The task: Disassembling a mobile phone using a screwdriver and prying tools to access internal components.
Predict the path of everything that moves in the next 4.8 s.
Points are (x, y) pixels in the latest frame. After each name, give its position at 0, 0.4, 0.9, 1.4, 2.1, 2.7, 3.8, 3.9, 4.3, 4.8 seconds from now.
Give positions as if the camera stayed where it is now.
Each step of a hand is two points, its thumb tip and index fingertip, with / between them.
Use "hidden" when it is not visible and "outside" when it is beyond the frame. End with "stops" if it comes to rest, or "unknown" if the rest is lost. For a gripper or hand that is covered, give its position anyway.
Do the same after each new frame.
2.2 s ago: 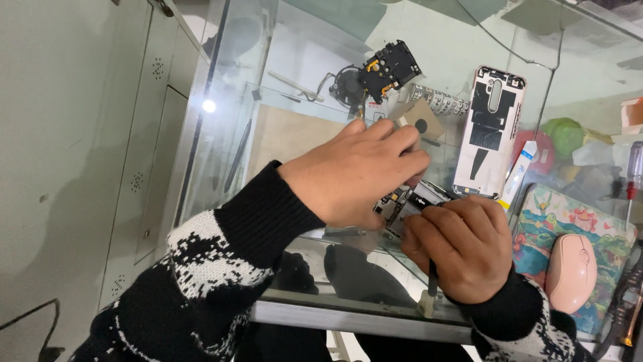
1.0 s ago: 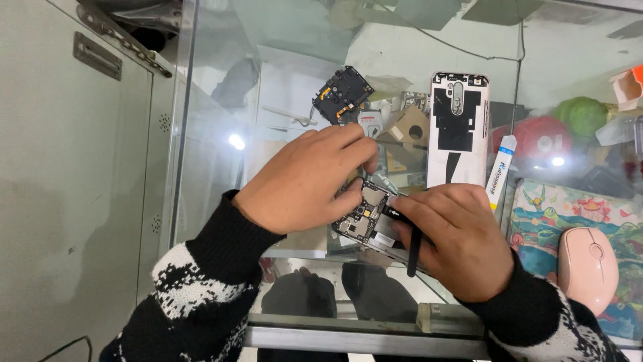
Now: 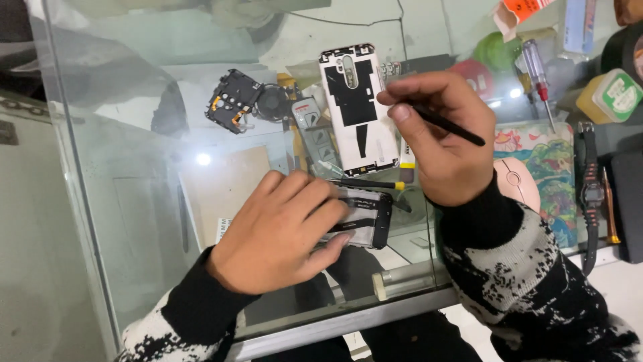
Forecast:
opened phone body: (334, 214) (336, 211) (335, 211) (339, 212) (332, 217) (334, 213) (318, 216) stops
black curved tweezers: (437, 120) (441, 119) (426, 82) (425, 75) (378, 123) (372, 124) stops
black screwdriver with yellow cap: (366, 184) (366, 184) (366, 184) (366, 184) (366, 184) (366, 184) (417, 185) (417, 191) (413, 197) (413, 219)
left hand: (346, 232)/(336, 216) (356, 228)/(353, 213) (356, 227)/(352, 214) (346, 215)/(341, 198) (291, 183)/(285, 166) (334, 246)/(338, 198) (326, 253)/(317, 203) (331, 252)/(326, 199) (331, 252)/(335, 201) (331, 250)/(332, 202)
right hand: (397, 105)/(398, 89) (411, 100)/(420, 79) (405, 101)/(410, 82) (408, 98)/(421, 87) (375, 132)/(390, 112) (375, 187)/(384, 175) (413, 190)/(416, 179) (411, 199)/(414, 185) (410, 205)/(409, 193) (411, 232)/(408, 220)

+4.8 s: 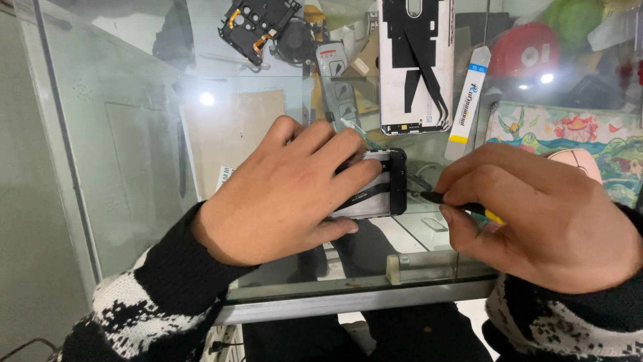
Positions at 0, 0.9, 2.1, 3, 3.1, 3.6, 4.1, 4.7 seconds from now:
black screwdriver with yellow cap: (460, 204) (469, 201) (455, 200) (454, 224) (447, 228) (490, 192) (493, 199) (483, 202)
left hand: (349, 222)/(362, 167) (351, 221)/(359, 182) (348, 216)/(359, 178) (344, 198)/(355, 181) (346, 202)/(353, 182) (347, 211)/(358, 179) (334, 177)/(346, 189) (338, 176)/(347, 188)
right hand: (452, 218)/(453, 205) (473, 230)/(474, 192) (442, 205)/(462, 189) (446, 234)/(454, 212) (438, 236)/(439, 219) (471, 203)/(499, 174) (479, 211)/(503, 192) (471, 214)/(495, 197)

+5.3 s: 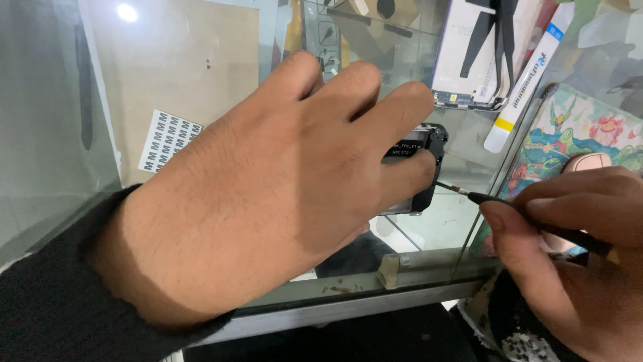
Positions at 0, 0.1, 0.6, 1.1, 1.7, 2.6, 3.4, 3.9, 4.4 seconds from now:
opened phone body: (380, 172) (377, 173) (374, 172) (371, 172) (379, 170) (357, 168) stops
black screwdriver with yellow cap: (529, 217) (525, 216) (519, 217) (526, 212) outside (616, 150) (604, 54) (598, 66) (598, 66)
left hand: (360, 149)/(370, 179) (362, 152)/(371, 178) (363, 168)/(380, 175) (364, 169)/(374, 177) (418, 231)/(435, 168) (594, 201)/(546, 184) (520, 107)/(460, 122) (465, 58)/(428, 71) unknown
right hand: (493, 212)/(525, 213) (489, 211)/(517, 208) (490, 219)/(522, 183) (488, 199)/(494, 223) outside/(630, 130) (618, 148)/(641, 89) (601, 60)/(633, 75) outside outside

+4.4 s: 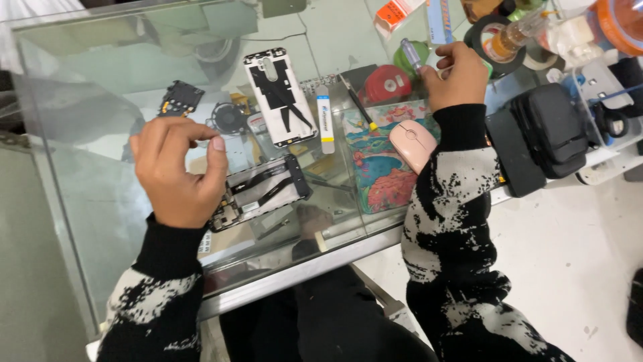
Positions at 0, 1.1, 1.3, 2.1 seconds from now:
screwdriver with clear and red handle: (417, 66) (333, 138) (326, 148) (304, 161)
left hand: (213, 133)/(213, 141) (275, 204)/(274, 172) (272, 198)/(271, 174) (254, 174)/(263, 184)
right hand: (424, 65)/(438, 56) (329, 144)/(340, 131) (321, 154)/(335, 141) (310, 165)/(328, 147)

